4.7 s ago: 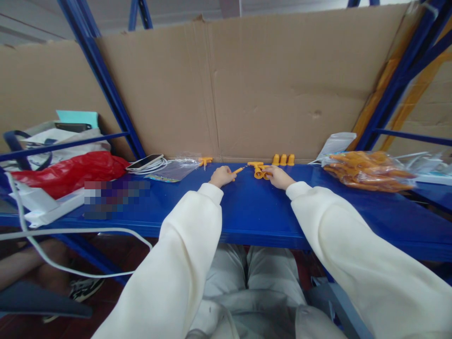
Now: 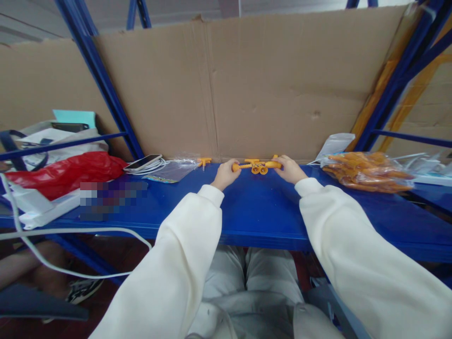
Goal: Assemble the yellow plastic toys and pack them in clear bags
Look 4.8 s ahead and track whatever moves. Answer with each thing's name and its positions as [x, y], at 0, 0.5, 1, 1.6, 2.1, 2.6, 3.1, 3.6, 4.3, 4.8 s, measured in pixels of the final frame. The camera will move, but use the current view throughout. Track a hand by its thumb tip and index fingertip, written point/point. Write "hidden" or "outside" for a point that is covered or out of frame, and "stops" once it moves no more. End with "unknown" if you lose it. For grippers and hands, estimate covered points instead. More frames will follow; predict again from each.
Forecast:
yellow plastic flared sleeve: [273, 165] [265, 165] [265, 164] stops
right hand: [274, 167]/[267, 161] [268, 168]/[261, 156] [266, 168]/[261, 153] [266, 166]/[260, 157] [264, 159]/[264, 160] [262, 162]/[265, 164] [260, 161]/[264, 157] [264, 155]/[267, 166] [264, 155]/[268, 165] [262, 159]/[265, 163]

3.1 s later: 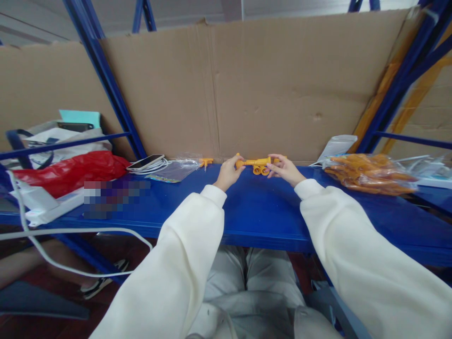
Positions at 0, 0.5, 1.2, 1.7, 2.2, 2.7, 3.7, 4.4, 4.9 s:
right hand: [262, 162]/[265, 158] [265, 156]/[269, 167] [266, 156]/[269, 166] [264, 160]/[266, 164] [265, 159]/[266, 161] [265, 159]/[267, 163] [265, 158]/[271, 168] [264, 157]/[273, 170] [261, 166]/[266, 159]

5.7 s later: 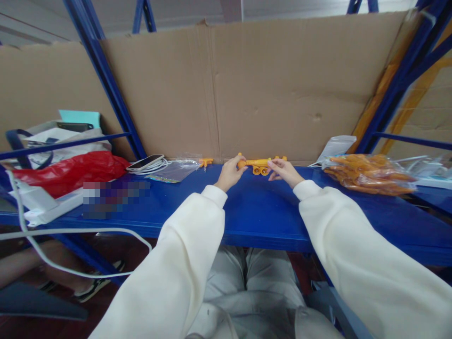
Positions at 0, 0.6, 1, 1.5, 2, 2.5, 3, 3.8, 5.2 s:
yellow T-handle corkscrew piece: [244, 163] [246, 161] [271, 162] [265, 167] [266, 167] [266, 167] [266, 168] [258, 165] [258, 165]
yellow plastic flared sleeve: [263, 163] [263, 162] [282, 161] [271, 174] [270, 175] [270, 175] [271, 174] [261, 172] [261, 172]
yellow T-handle corkscrew piece: [207, 162] [207, 162] [207, 162] [207, 162] [207, 162] [218, 167] [236, 178] [238, 178] [240, 179]
left hand: [245, 168]/[246, 162] [242, 168]/[243, 151] [242, 171]/[244, 162] [236, 174]/[237, 171] [216, 172]/[214, 169] [230, 172]/[231, 172] [231, 179]/[238, 176] [231, 179]/[235, 177] [236, 182]/[236, 181]
right hand: [261, 162]/[266, 165] [262, 167]/[264, 158] [276, 166]/[279, 160] [267, 179]/[267, 173] unknown

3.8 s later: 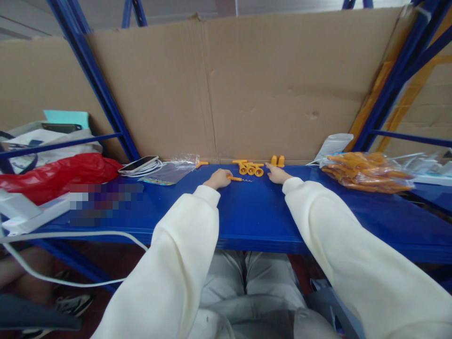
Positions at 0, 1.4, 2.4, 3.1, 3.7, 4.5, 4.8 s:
yellow T-handle corkscrew piece: [235, 179] [238, 180] [237, 175] [237, 175] [237, 175] [239, 173] [240, 171]
yellow plastic flared sleeve: [281, 161] hidden [284, 172] [268, 172] [267, 171] [261, 170] [260, 168]
left hand: [228, 180]/[232, 177] [233, 183]/[233, 182] [236, 178]/[236, 174] [236, 178]/[236, 174] [237, 179]/[237, 174] [239, 176]/[239, 171] [239, 174]/[240, 168]

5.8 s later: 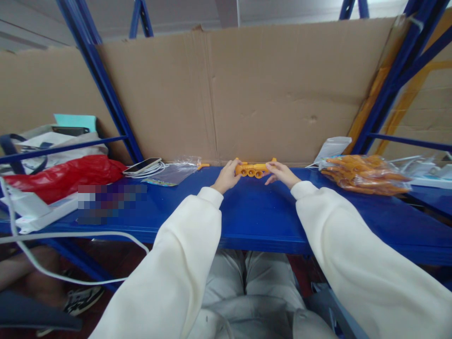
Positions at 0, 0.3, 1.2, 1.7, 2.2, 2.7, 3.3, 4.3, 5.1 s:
left hand: [239, 174]/[242, 166] [238, 173]/[242, 166] [238, 173]/[241, 165] [238, 173]/[240, 165] [238, 172]/[241, 165] [238, 173]/[240, 165] [239, 172]/[241, 165] [250, 177]/[248, 171] [252, 178]/[251, 172]
right hand: [261, 162]/[262, 166] [259, 165]/[261, 169] [260, 165]/[260, 166] [259, 165]/[261, 167] [259, 168]/[263, 164] [258, 168]/[263, 167] [260, 166]/[265, 169] [268, 158]/[268, 163] [273, 158]/[275, 168]

